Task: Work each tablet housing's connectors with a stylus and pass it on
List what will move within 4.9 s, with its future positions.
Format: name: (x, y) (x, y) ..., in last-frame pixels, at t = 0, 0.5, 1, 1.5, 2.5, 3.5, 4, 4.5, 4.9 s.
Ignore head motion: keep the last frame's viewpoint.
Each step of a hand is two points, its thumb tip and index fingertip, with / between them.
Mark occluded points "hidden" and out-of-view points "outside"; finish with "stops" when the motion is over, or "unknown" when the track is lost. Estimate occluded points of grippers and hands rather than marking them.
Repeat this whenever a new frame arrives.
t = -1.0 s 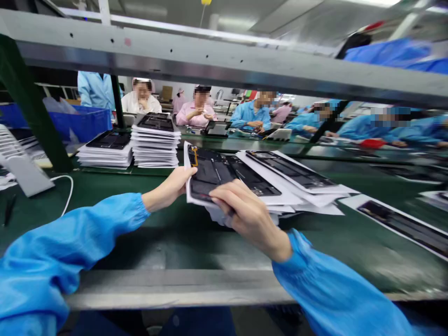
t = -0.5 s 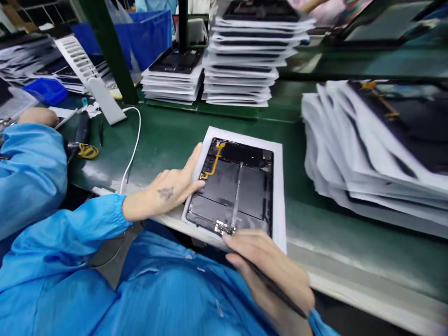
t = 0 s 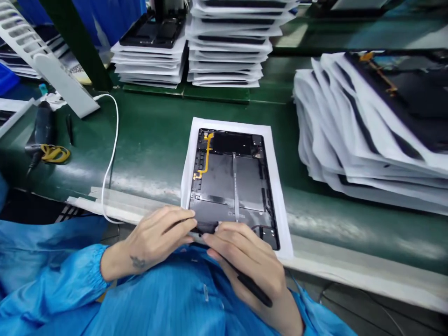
black stylus: (249, 283) (248, 273) (202, 249) (204, 247) (206, 258) (213, 235) (216, 224) (212, 226) (229, 245)
left hand: (188, 234)/(195, 221) (191, 230)/(195, 230) (193, 219)/(196, 221) (189, 219)/(194, 214) (182, 217)/(190, 217) (178, 229)/(188, 218) (185, 226)/(196, 195) stops
right hand: (212, 247)/(200, 241) (213, 248)/(202, 240) (213, 224)/(198, 227) (213, 222)/(201, 233) (211, 232)/(194, 220) (221, 225)/(208, 214) (213, 221)/(194, 213) (208, 222)/(191, 216) (191, 226)/(195, 228)

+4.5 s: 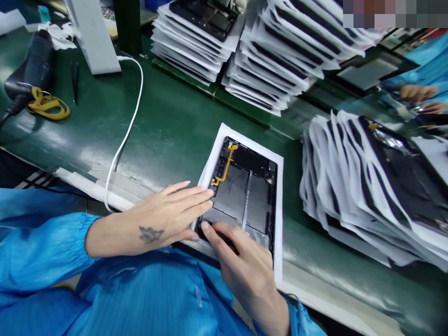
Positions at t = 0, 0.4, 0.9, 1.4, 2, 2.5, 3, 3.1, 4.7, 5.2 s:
black stylus: (227, 242) (253, 270) outside (244, 316) (259, 259) (254, 274) (278, 314) (257, 323) outside outside
left hand: (201, 235)/(214, 207) (198, 233)/(212, 205) (180, 230)/(200, 224) (187, 232)/(204, 224) (195, 241)/(212, 231) (189, 237)/(203, 229) (214, 243)/(226, 234) (211, 246)/(224, 236) unknown
right hand: (221, 236)/(203, 225) (208, 238)/(204, 238) (295, 326)/(236, 252) (221, 260)/(219, 250) (232, 236)/(221, 239) (225, 248)/(220, 248) (239, 262)/(235, 259) (231, 267)/(227, 261) outside outside/(438, 232)

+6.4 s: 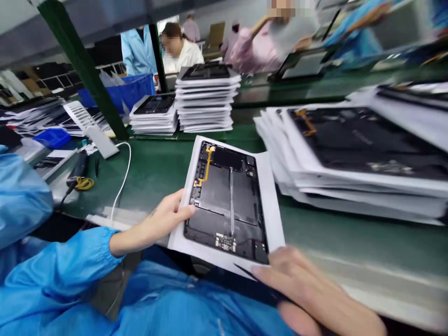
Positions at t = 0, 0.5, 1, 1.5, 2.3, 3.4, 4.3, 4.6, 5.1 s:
black stylus: (273, 291) (228, 295) (221, 291) (190, 255) (190, 252) (185, 260) (199, 242) (203, 237) (200, 238)
black tablet housing on white foam sheet: (227, 201) (221, 208) (218, 204) stops
left hand: (198, 205)/(205, 198) (175, 233)/(184, 230) (181, 232)/(184, 237) (179, 233)/(183, 230) (177, 227)/(181, 228) (166, 240)/(180, 227) (181, 240)/(187, 211) (180, 238)/(186, 211) (178, 234)/(187, 211)
right hand: (284, 313)/(254, 277) (207, 264)/(195, 253) (204, 263)/(195, 247) (195, 233)/(185, 237) (196, 232)/(185, 234) (185, 243)/(180, 231) (206, 239)/(186, 229) (202, 240)/(182, 232) (200, 242)/(183, 233)

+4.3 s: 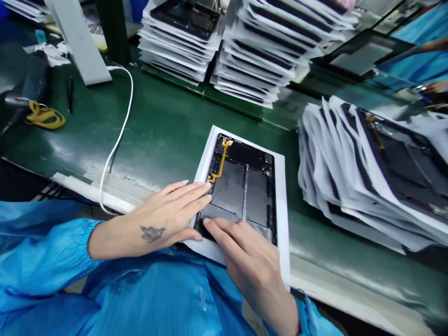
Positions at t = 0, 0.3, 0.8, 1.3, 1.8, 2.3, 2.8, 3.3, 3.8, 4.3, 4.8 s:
black stylus: (227, 243) (232, 237) (225, 236) (228, 235) (231, 235) (250, 266) (286, 326) (246, 316) (275, 274) (249, 253) (274, 263)
left hand: (203, 236)/(211, 199) (203, 235)/(210, 199) (204, 231)/(210, 199) (203, 227)/(209, 199) (199, 234)/(210, 199) (198, 233)/(210, 198) (190, 229)/(205, 223) (188, 230)/(203, 223) (205, 247)/(212, 226) (210, 249)/(214, 227) (186, 233)/(198, 230)
right hand: (229, 236)/(208, 222) (224, 235)/(204, 224) (220, 237)/(201, 224) (206, 229)/(207, 238) (231, 237)/(209, 222) (212, 233)/(203, 224) (264, 329)/(222, 260) (216, 261)/(215, 240) (237, 248)/(228, 242) (219, 234)/(212, 233) (238, 242)/(230, 240)

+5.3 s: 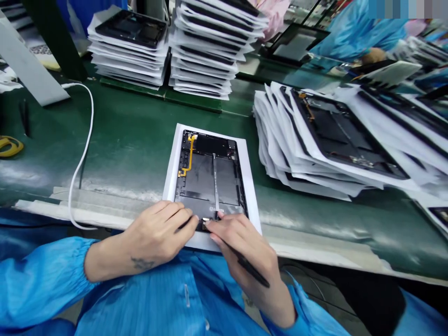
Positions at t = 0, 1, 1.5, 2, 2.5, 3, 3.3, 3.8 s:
black stylus: (246, 265) (266, 251) (292, 243) (317, 236) (364, 163) (440, 151) outside (240, 272)
black tablet housing on white foam sheet: (211, 182) (211, 177) outside (142, 13) stops
black tablet housing on white foam sheet: (346, 133) (346, 133) (346, 133) (346, 133) (346, 133) (359, 108) (280, 146) (211, 185)
left hand: (188, 225)/(196, 217) (191, 163)/(185, 169) outside outside (263, 118)/(288, 104) (426, 83)/(375, 111) (297, 143)/(287, 131) (171, 183)/(173, 165)
right hand: (213, 237)/(202, 232) (242, 235)/(233, 229) unknown

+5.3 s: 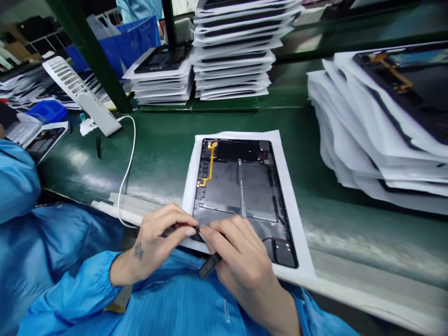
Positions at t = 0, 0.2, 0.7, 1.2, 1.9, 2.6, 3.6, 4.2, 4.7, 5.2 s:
black stylus: (211, 264) (213, 263) (213, 265) (211, 267) (203, 269) (218, 234) hidden (213, 236) hidden hidden
left hand: (193, 227)/(196, 225) (192, 229)/(197, 227) (195, 228)/(196, 230) (186, 228)/(192, 230) (176, 238)/(193, 225) (189, 235)/(197, 203) stops
right hand: (221, 235)/(201, 236) (223, 236)/(203, 241) (223, 235)/(204, 243) (215, 242)/(200, 231) (204, 246)/(195, 231) (223, 239)/(190, 224) (192, 239)/(195, 238) (207, 236)/(193, 228) (194, 236)/(194, 233) (189, 234)/(198, 241)

